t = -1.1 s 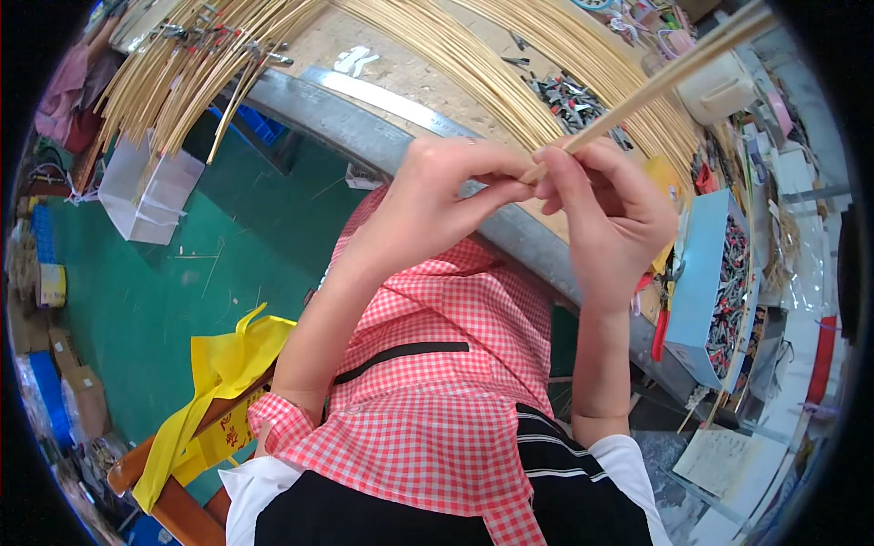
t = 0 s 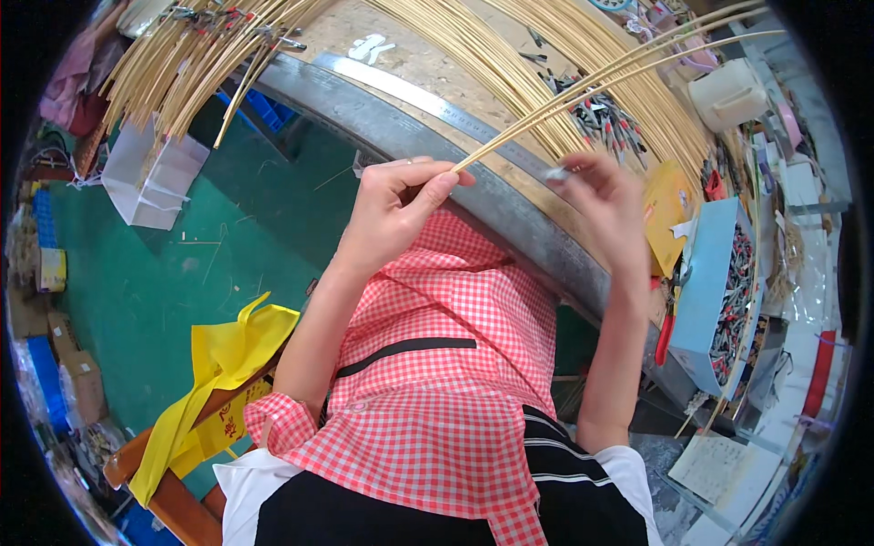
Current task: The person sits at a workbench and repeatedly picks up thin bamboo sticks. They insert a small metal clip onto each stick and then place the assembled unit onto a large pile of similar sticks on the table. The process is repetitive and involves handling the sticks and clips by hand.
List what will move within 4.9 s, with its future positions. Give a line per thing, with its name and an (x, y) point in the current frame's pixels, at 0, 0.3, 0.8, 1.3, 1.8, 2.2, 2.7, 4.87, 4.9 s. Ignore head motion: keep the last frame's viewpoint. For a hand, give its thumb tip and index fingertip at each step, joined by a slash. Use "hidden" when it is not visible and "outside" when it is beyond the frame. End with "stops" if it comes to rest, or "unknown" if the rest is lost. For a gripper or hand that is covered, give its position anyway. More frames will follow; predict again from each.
bunch of thin bamboo sticks: (580, 90) (626, 141) (635, 191) (638, 204) (638, 208) (585, 232) (583, 239) (564, 261) (565, 262)
small metal clip: (556, 173) (533, 211) (539, 232) (543, 233) (540, 239) (534, 247) (532, 247) hidden hidden
left hand: (452, 182)/(461, 181) (478, 204)/(488, 200) (500, 227)/(507, 224) (496, 234)/(505, 226) (494, 234)/(501, 228) (502, 241)/(517, 228) (503, 246)/(516, 235) (492, 258)/(495, 248) (492, 263)/(494, 254)
right hand: (567, 181)/(565, 164) (551, 228)/(545, 207) (541, 243)/(535, 225) (543, 242)/(540, 228) (537, 253)/(535, 231) (528, 261)/(532, 243) (526, 261)/(528, 238) (540, 257)/(540, 246) (534, 259)/(535, 248)

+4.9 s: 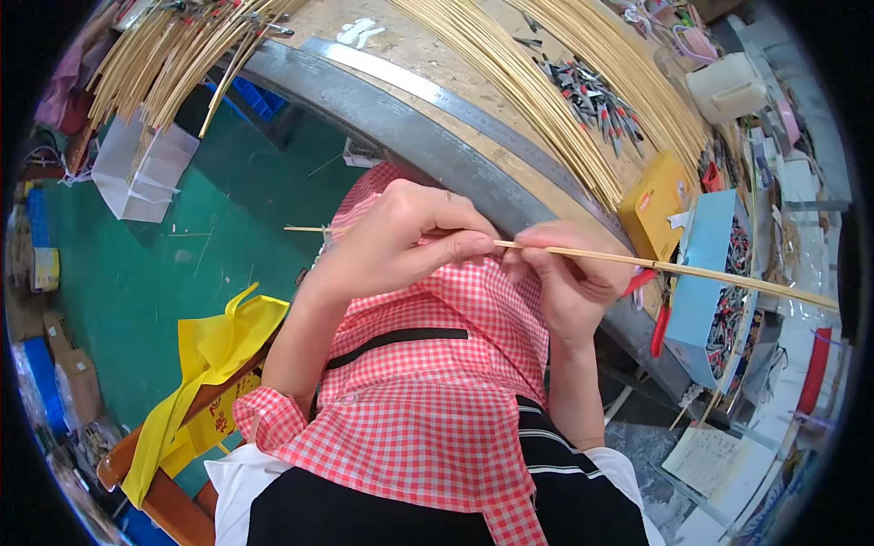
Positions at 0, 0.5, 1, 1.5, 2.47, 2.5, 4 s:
bunch of thin bamboo sticks: (560, 251) (535, 162) (524, 157) (522, 180) (523, 205) (523, 209) (514, 245)
small metal clip: hidden hidden hidden (517, 214) (492, 221) (492, 225) hidden
left hand: (484, 251)/(486, 242) (446, 183)/(447, 191) (444, 181)/(444, 184) (462, 194)/(461, 187) (470, 213)/(468, 211) (468, 215)/(465, 214) (484, 245)/(488, 246)
right hand: (528, 247)/(529, 236) (626, 134)/(626, 126) (616, 146)/(616, 135) (532, 226)/(524, 205) (527, 220)/(525, 196) (537, 217)/(536, 192) (518, 246)/(517, 235)

